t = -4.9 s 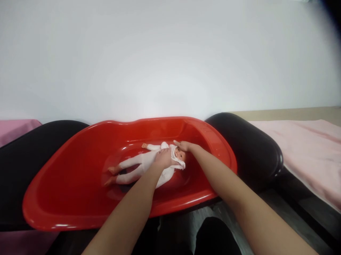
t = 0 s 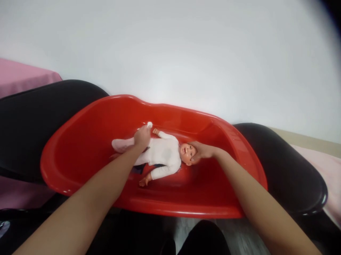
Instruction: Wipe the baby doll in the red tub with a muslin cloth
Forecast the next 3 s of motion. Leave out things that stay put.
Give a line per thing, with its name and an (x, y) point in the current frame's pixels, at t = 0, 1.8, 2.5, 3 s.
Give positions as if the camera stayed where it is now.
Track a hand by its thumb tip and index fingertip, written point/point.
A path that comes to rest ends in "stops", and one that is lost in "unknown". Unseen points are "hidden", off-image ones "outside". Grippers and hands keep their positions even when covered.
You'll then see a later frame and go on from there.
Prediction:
white patterned muslin cloth: (128, 142) (172, 149) (170, 139) (151, 135)
left hand: (153, 126)/(153, 129) (178, 152)/(182, 146) (173, 140)/(174, 139) (167, 130)/(169, 128)

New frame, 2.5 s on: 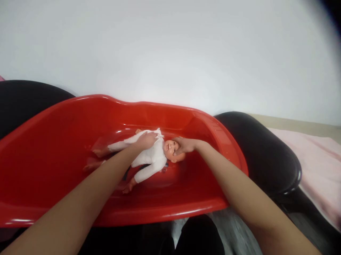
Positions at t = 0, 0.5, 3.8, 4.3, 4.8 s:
white patterned muslin cloth: (155, 138) (131, 136) (137, 144) (145, 153) (154, 163)
left hand: (157, 139)/(160, 137) (148, 129)/(151, 126) (137, 155)/(144, 149) unknown

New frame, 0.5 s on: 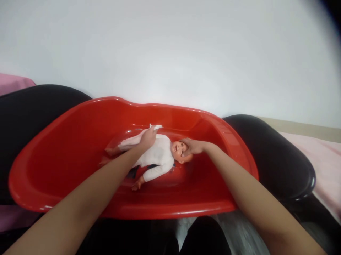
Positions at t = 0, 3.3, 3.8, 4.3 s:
white patterned muslin cloth: (141, 136) (146, 143) (154, 152) (163, 162)
left hand: (157, 129)/(159, 127) (146, 154)/(153, 148) unknown

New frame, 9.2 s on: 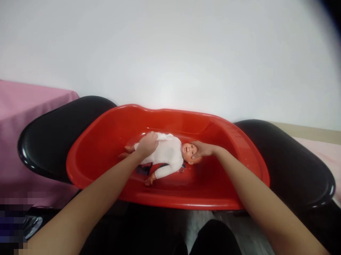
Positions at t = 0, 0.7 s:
white patterned muslin cloth: (160, 138) (159, 148)

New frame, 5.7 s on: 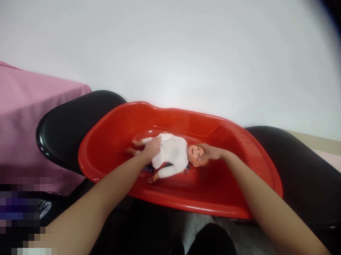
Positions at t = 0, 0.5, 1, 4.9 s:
white patterned muslin cloth: hidden hidden (165, 138) outside
right hand: (199, 160)/(194, 148) (199, 161)/(193, 149) (200, 161)/(193, 148) outside

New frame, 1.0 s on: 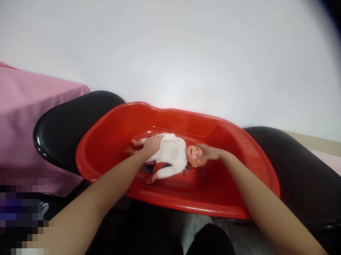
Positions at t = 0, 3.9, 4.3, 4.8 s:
white patterned muslin cloth: (164, 138) outside outside outside
left hand: (159, 141)/(161, 138) outside/(195, 230) outside (183, 248)/(182, 238)
right hand: (198, 162)/(192, 148) outside outside outside

